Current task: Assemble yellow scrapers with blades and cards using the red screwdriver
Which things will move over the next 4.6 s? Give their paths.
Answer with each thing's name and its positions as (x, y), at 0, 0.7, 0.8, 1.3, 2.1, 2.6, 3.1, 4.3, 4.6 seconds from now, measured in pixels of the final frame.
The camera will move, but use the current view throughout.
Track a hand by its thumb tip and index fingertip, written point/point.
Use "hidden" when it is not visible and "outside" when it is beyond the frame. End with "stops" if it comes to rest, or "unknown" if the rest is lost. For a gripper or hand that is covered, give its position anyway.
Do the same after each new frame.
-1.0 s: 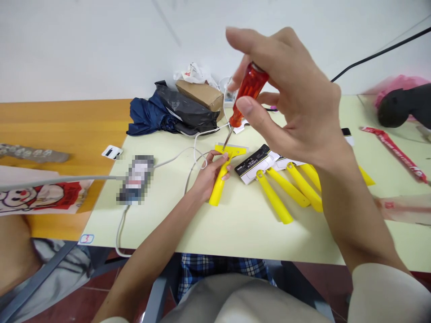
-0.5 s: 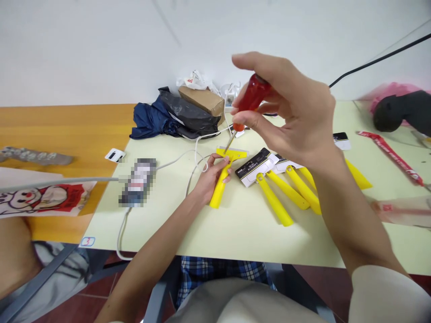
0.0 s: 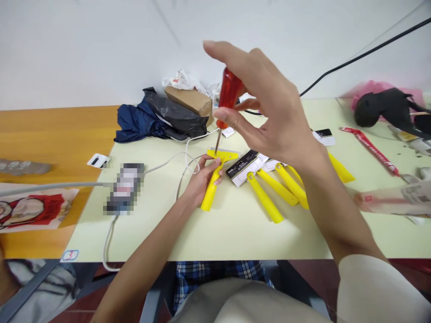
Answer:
red-handled screwdriver: (226, 102) (232, 105) (232, 104) (225, 108) (227, 109) (223, 110) (273, 73) (241, 132) (240, 131)
yellow scraper: (213, 180) (213, 180) (213, 180) (213, 180) (213, 180) (213, 179) (212, 179) (201, 175) (200, 175)
left hand: (222, 161)/(211, 160) (222, 161)/(210, 160) (222, 161)/(209, 160) (223, 161)/(211, 160) (223, 161)/(211, 160) (224, 161)/(210, 160) (217, 161)/(213, 158) (197, 156)/(202, 158) (196, 156)/(201, 159)
right hand: (223, 113)/(200, 55) (220, 120)/(206, 60) (227, 122)/(204, 57) (214, 126)/(202, 73) (216, 132)/(197, 70) (220, 130)/(197, 82) (245, 99)/(244, 48) (222, 151)/(246, 143) (223, 155)/(234, 150)

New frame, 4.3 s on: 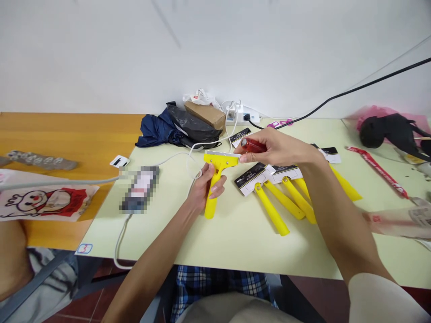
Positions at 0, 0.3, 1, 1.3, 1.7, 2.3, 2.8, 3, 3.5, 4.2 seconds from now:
red-handled screwdriver: (255, 146) (253, 146) (262, 128) (250, 140) (247, 135) (273, 123) (276, 136) (279, 129) (289, 119) (342, 99)
yellow scraper: (215, 182) (214, 182) (208, 172) (211, 172) (211, 175) (214, 144) (223, 83) (238, 94) (253, 129) (272, 119)
black and white packaging card: (240, 136) (240, 136) (240, 136) (240, 136) (238, 138) (259, 131) (275, 124) (279, 113) hidden hidden
left hand: (213, 164)/(216, 166) (213, 165)/(216, 167) (204, 156)/(203, 163) (208, 157)/(206, 162) (210, 157)/(208, 163) (207, 117)/(206, 123) (209, 63)/(210, 52) (236, 72)/(232, 64) (263, 111)/(257, 108) (263, 89)/(262, 83)
right hand: (237, 162)/(258, 156) (238, 165)/(247, 161) (248, 135)/(252, 136) (246, 143)/(243, 136) (243, 145)/(242, 136) (265, 140)/(271, 127) (263, 150)/(279, 146) (261, 141)/(281, 138) (267, 123)/(274, 123) (286, 101)/(325, 98)

